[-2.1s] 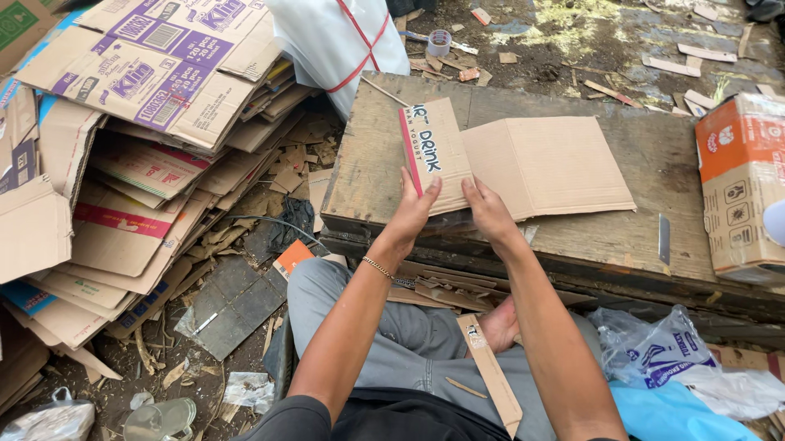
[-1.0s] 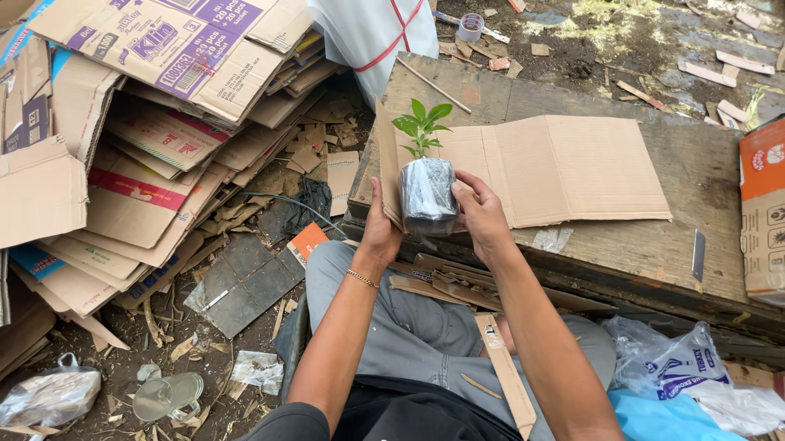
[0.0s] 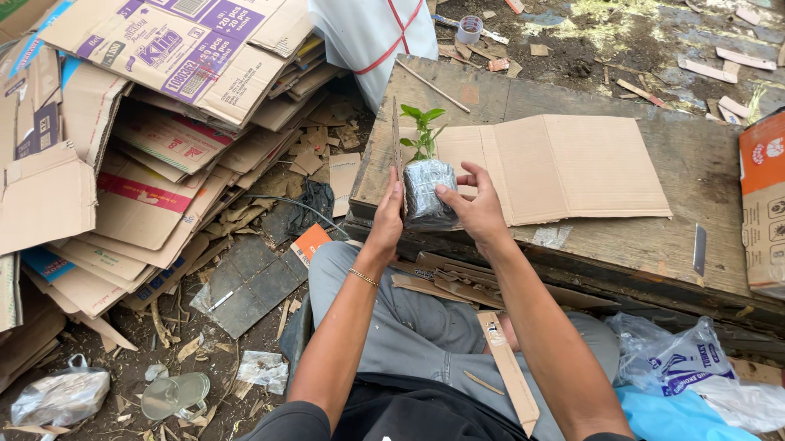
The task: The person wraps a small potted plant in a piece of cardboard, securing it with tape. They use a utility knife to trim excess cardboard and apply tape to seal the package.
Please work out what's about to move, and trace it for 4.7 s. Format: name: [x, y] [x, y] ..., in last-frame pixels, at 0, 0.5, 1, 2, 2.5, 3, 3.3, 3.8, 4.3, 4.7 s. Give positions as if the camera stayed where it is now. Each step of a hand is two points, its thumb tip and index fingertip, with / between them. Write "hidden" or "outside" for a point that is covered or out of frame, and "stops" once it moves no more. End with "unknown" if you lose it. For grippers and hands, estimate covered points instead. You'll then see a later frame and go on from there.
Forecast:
creased cardboard sheet with drink print: [521, 169] [518, 166] [528, 171] [540, 164] [538, 170] [543, 168] [546, 172] [548, 175] stops
small plant in plastic-wrapped pot: [428, 181] [421, 180] [441, 185] [480, 223] [474, 226] [477, 221] [477, 223] [475, 224] [480, 222] [474, 227]
left hand: [395, 182]/[395, 167] [385, 175]/[390, 157] [412, 185]/[407, 157] [454, 171]/[430, 153] [466, 176]/[432, 152] [484, 178]/[462, 141] [489, 181]/[466, 142] [488, 192]/[459, 140] [494, 184]/[465, 139] [491, 192]/[457, 141]
right hand: [440, 190]/[454, 170] [451, 182]/[448, 164] [462, 182]/[463, 170] [533, 185]/[498, 178] [503, 211]/[499, 171] [539, 186]/[498, 168] [526, 188]/[497, 167] [539, 189]/[499, 167] [525, 191]/[496, 172] [504, 203]/[503, 171]

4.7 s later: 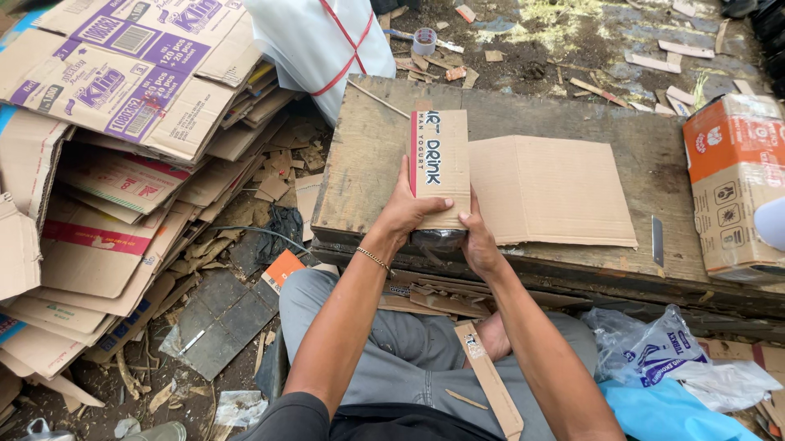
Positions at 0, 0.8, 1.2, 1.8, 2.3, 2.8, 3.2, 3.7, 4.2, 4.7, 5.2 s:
creased cardboard sheet with drink print: [503, 184] [510, 187] [515, 189] [522, 188] [518, 184] [515, 184] [505, 185] [496, 189] [500, 186] [500, 190] [495, 184]
small plant in plastic-wrapped pot: [438, 239] [444, 237] [454, 242] [473, 246] [476, 242] [471, 238] [454, 229] [450, 245] [453, 244] [452, 239] [446, 241]
left hand: [449, 203]/[412, 155] [455, 205]/[407, 164] [427, 181]/[437, 180] [465, 206]/[458, 182] [472, 206]/[442, 180] [467, 199]/[439, 178] [448, 189]/[429, 169] [439, 201]/[420, 180] [445, 199]/[422, 179] [454, 190]/[421, 140] [464, 166]/[431, 134]
right hand: [462, 213]/[459, 180] [475, 190]/[453, 202] [493, 192]/[469, 194] [510, 203]/[515, 189] [511, 198]/[500, 199] [496, 199]/[492, 199] [480, 204]/[477, 196] [473, 208]/[471, 206] [475, 207]/[476, 204] [473, 210]/[474, 206] [479, 199]/[476, 207]

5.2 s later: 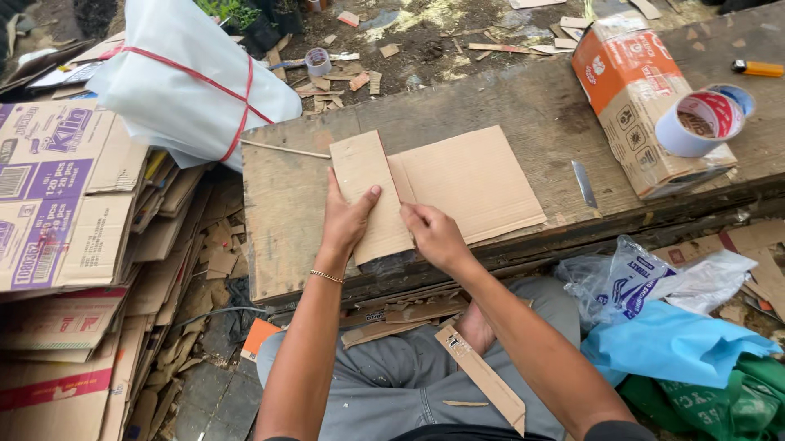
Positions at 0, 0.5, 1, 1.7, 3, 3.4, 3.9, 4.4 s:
metal utility knife blade: [584, 184] [584, 184] [584, 184] [584, 184] [584, 184] [576, 185] [581, 185] [451, 159]
left hand: [378, 186]/[338, 163] [381, 190]/[342, 163] [393, 194]/[386, 176] [417, 236]/[389, 172] stops
right hand: [405, 212]/[410, 216] [392, 173]/[382, 149] [394, 172]/[379, 149] [423, 190]/[394, 172] [474, 254]/[471, 242] [573, 196]/[589, 196] [583, 198]/[593, 192] [453, 176]/[459, 146]

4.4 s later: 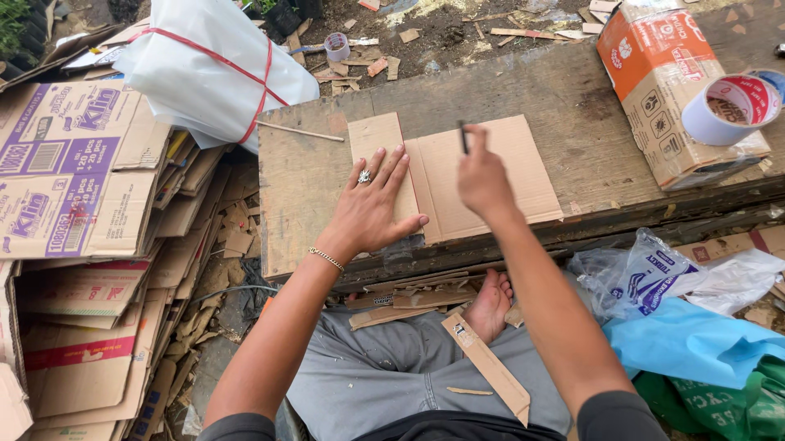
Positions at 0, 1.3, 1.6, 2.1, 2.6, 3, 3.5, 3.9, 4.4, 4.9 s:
metal utility knife blade: [464, 140] [410, 145] [414, 179] [422, 245] [439, 171] [410, 147] [408, 148] [449, 155] [506, 165] [569, 175]
left hand: [426, 219]/[400, 154] [414, 204]/[400, 153] stops
right hand: [466, 158]/[472, 127] [410, 150]/[405, 147] [415, 171]/[412, 171] [434, 265]/[425, 253] [450, 179]/[445, 166] [410, 145]/[407, 139] [409, 149]/[402, 143] [419, 181]/[416, 180] [432, 284]/[425, 274] [579, 181]/[588, 175]

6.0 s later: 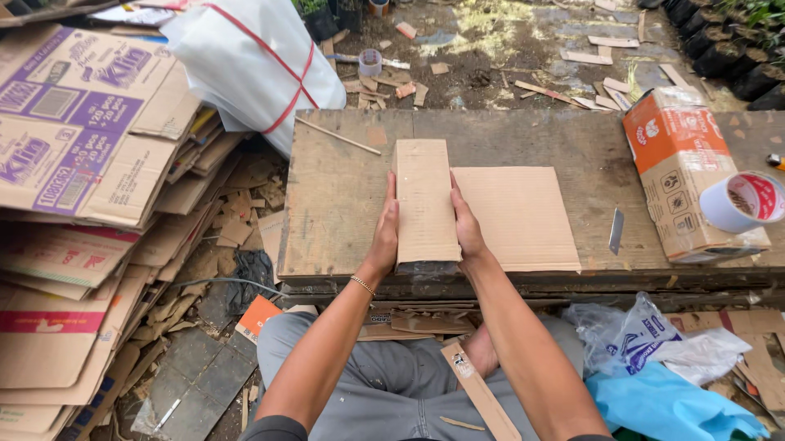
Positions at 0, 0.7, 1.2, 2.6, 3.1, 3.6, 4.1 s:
creased cardboard sheet with drink print: [464, 211] [466, 212] [469, 215] [464, 212] [465, 206] [473, 207] [485, 206]
small plant in plastic-wrapped pot: [428, 268] [429, 271] [429, 271] [433, 268] [442, 262] [449, 267] [469, 265]
left hand: [395, 204]/[390, 176] [399, 200]/[395, 172] [412, 214]/[396, 174] [402, 199]/[396, 186] [415, 201]/[415, 184] [429, 207]/[419, 177] [452, 206]/[434, 175]
right hand: [455, 193]/[440, 173] [459, 200]/[446, 175] [456, 203]/[442, 178] [465, 211]/[438, 211] [481, 210]/[453, 206] [487, 212]/[466, 214] [497, 215]/[511, 213]

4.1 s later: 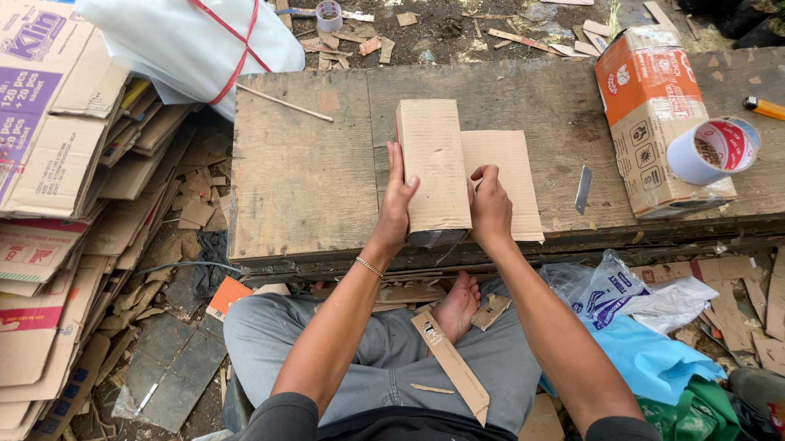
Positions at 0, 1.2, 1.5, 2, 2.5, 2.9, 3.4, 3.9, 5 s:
creased cardboard sheet with drink print: [451, 174] [415, 171] [398, 165] [397, 164] [400, 165] [399, 162] [406, 166] [406, 165] [400, 166]
small plant in plastic-wrapped pot: [438, 238] [401, 234] [388, 231] stops
left hand: [413, 178]/[394, 144] [349, 175]/[357, 147] [332, 182]/[339, 145] [369, 182]/[343, 144] [367, 183]/[342, 140] [365, 185]/[344, 144] [368, 187]/[352, 143] [366, 185]/[349, 142] [365, 187]/[345, 146]
right hand: [466, 182]/[481, 179] [442, 157]/[414, 137] [427, 150]/[394, 128] [411, 155]/[400, 129] [406, 159]/[397, 130] [487, 173]/[487, 157] [570, 191]/[584, 192] [569, 192]/[583, 193] [403, 182]/[403, 145]

